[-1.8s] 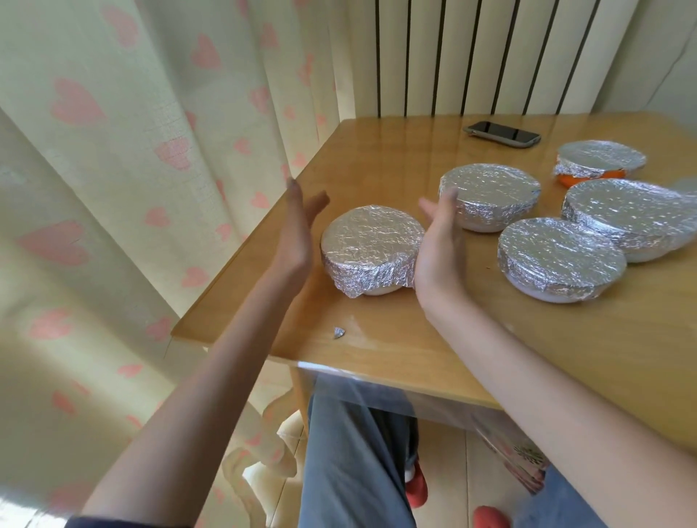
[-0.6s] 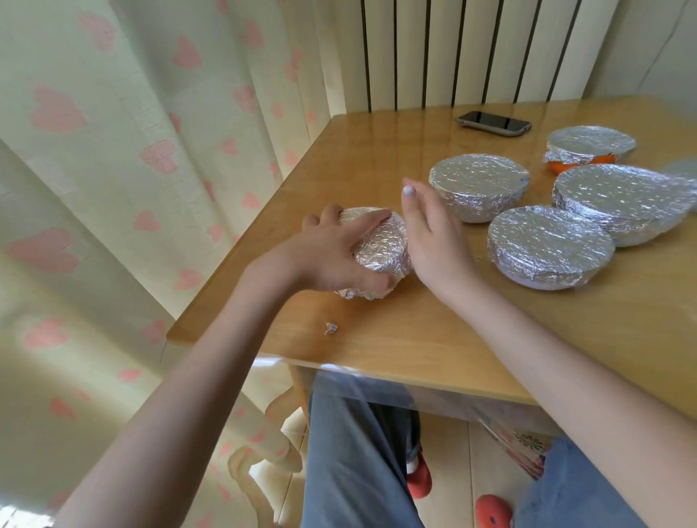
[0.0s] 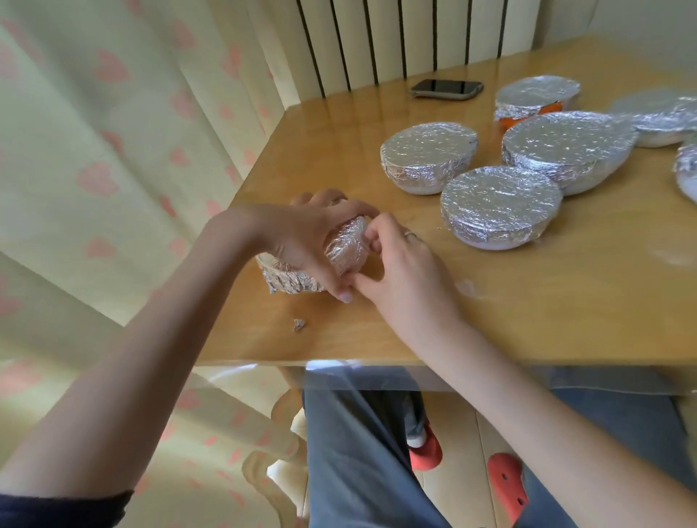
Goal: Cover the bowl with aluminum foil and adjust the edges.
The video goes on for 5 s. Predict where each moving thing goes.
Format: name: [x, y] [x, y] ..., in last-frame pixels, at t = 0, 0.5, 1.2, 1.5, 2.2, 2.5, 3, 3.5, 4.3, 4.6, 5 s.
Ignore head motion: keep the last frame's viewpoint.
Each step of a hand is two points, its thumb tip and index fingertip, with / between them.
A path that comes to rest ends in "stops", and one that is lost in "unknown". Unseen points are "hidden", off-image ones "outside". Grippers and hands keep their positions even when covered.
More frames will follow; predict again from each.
small foil-covered bowl: [314, 250] [310, 252] [310, 253] [308, 253] [305, 254] [304, 253] [301, 255] stops
left hand: [349, 307]/[386, 214] [358, 295]/[364, 212] [322, 311]/[373, 207] [323, 311]/[373, 209] [326, 296]/[362, 211] [328, 295]/[357, 207] [343, 293]/[345, 174] [311, 320]/[365, 208] [312, 302]/[353, 209] stops
right hand: [344, 273]/[366, 236] [371, 286]/[375, 265] [355, 265]/[361, 259] [352, 262]/[367, 250] [366, 244]/[383, 211] [382, 201]/[355, 216] [378, 235]/[376, 219] [338, 268]/[353, 251] [349, 255]/[355, 245] [349, 246]/[363, 223] [351, 255]/[383, 229]

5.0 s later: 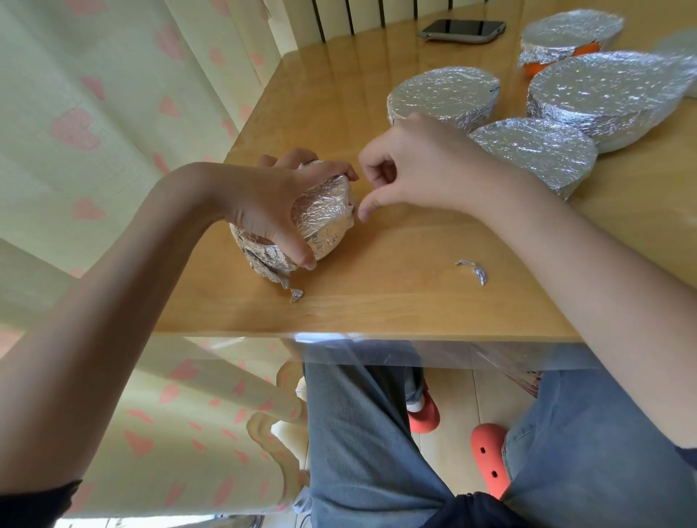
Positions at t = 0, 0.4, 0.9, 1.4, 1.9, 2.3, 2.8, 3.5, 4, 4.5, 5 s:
small foil-covered bowl: [293, 223] [293, 222] [291, 223] [290, 223] [283, 225] [282, 228] [282, 226] [279, 228] [278, 227] [277, 227] [270, 231]
left hand: [310, 271]/[360, 171] [316, 278]/[357, 173] [316, 268]/[361, 177] [318, 268]/[356, 175] [330, 279]/[341, 135] [321, 279]/[350, 185] [320, 278]/[352, 191] [307, 295]/[357, 177] [310, 291]/[347, 188] [311, 292]/[347, 191] [298, 295]/[335, 147]
right hand: [353, 221]/[389, 191] [348, 205]/[370, 184] [359, 265]/[344, 201] [375, 241]/[345, 208] [325, 242]/[339, 203] [334, 226]/[346, 203] [365, 248]/[346, 196] [314, 245]/[339, 217] [330, 237]/[352, 208] [317, 225]/[344, 205] [307, 286]/[334, 233]

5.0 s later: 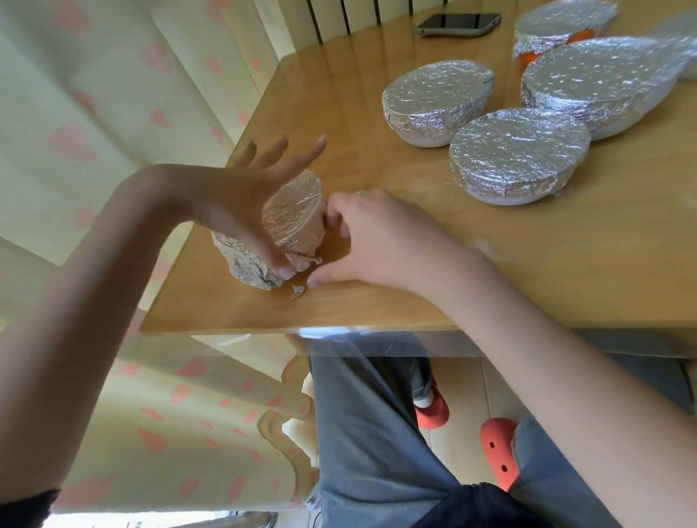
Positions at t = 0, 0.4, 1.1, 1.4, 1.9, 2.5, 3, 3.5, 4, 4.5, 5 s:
left hand: [299, 290]/[331, 145] [294, 280]/[352, 182] [294, 278]/[338, 191] [296, 280]/[336, 194] [309, 269]/[340, 181] [302, 270]/[337, 182] [346, 244]/[322, 151] [287, 292]/[341, 187] [287, 292]/[339, 188] [289, 287]/[338, 183] [289, 288]/[337, 180]
right hand: [307, 281]/[332, 229] [305, 247]/[326, 231] [300, 241]/[330, 213] [300, 230]/[328, 205] [311, 279]/[330, 245] [311, 251]/[337, 225] [337, 232]/[348, 217] [289, 260]/[326, 230] [305, 258]/[338, 236] [304, 260]/[342, 226] [312, 259]/[338, 223]

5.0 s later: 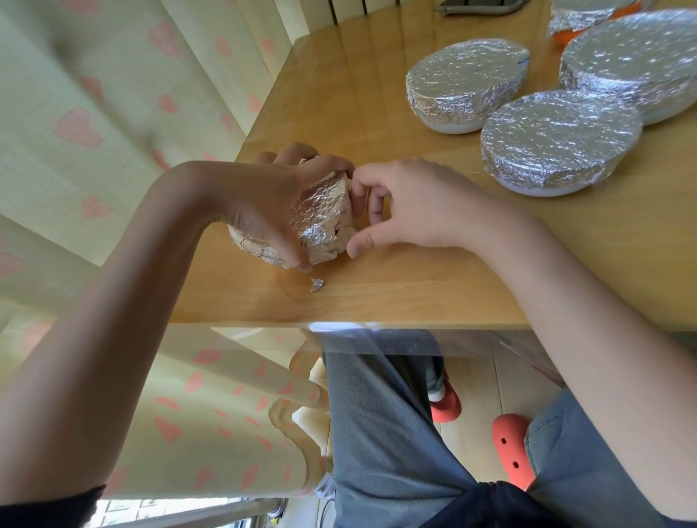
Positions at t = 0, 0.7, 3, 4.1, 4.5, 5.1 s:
small foil-covered bowl: [294, 213] [287, 215] [280, 222] stops
left hand: [309, 282]/[358, 169] [314, 300]/[354, 149] [299, 291]/[340, 168] [295, 282]/[339, 171] [309, 280]/[341, 168] [193, 127]/[232, 130]
right hand: [333, 252]/[359, 214] [310, 264]/[354, 223] [348, 251]/[315, 213] [302, 260]/[338, 222] [327, 261]/[350, 217] [343, 239]/[342, 224]

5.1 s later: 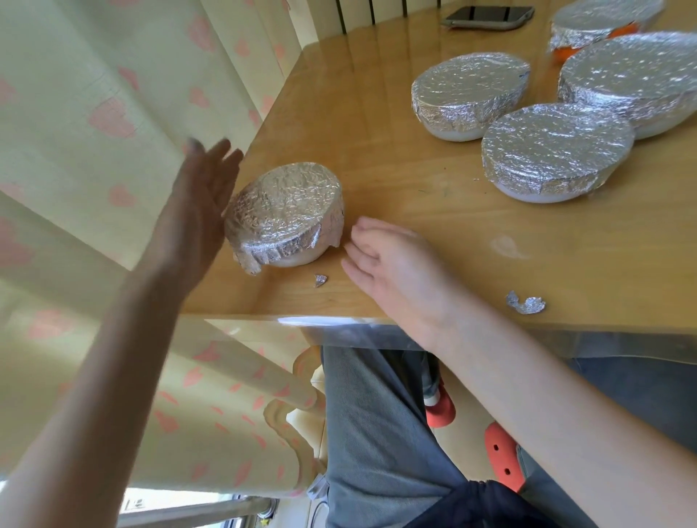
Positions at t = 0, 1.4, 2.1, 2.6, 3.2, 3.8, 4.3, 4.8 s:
left hand: [209, 125]/[244, 130] [293, 296]/[365, 186] [325, 261]/[348, 165] [294, 304]/[336, 160] [295, 300]/[340, 161] [336, 217]/[350, 180] [343, 222]/[344, 178] [316, 222]/[333, 169]
right hand: [346, 238]/[345, 224] [306, 235]/[338, 228] [336, 202]/[366, 194] [304, 265]/[339, 222] [324, 234]/[335, 231] [325, 238]/[354, 205] [327, 226]/[344, 195] [299, 254]/[337, 246]

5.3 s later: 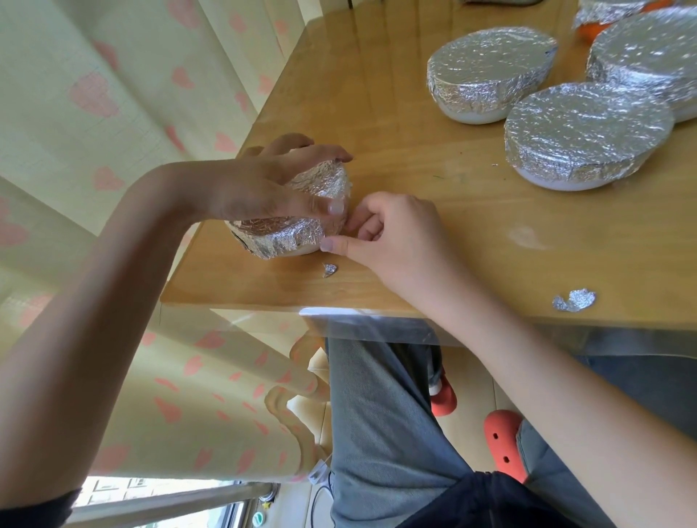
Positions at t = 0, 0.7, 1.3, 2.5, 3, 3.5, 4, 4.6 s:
small foil-covered bowl: [289, 207] [289, 206] [291, 206] [296, 205] [296, 205] [294, 206] [284, 213] [275, 215]
left hand: [330, 205]/[352, 145] [342, 214]/[351, 146] [338, 216]/[351, 148] [348, 230]/[364, 160] [346, 228]/[357, 162] [344, 229]/[358, 165] [361, 224]/[350, 136] [352, 213]/[349, 178]
right hand: [316, 241]/[350, 240] [339, 228]/[341, 225] [340, 222]/[344, 222] [349, 278]/[341, 223] [328, 221]/[350, 184] [338, 198]/[361, 165] [380, 229]/[371, 214] [330, 262]/[345, 217]

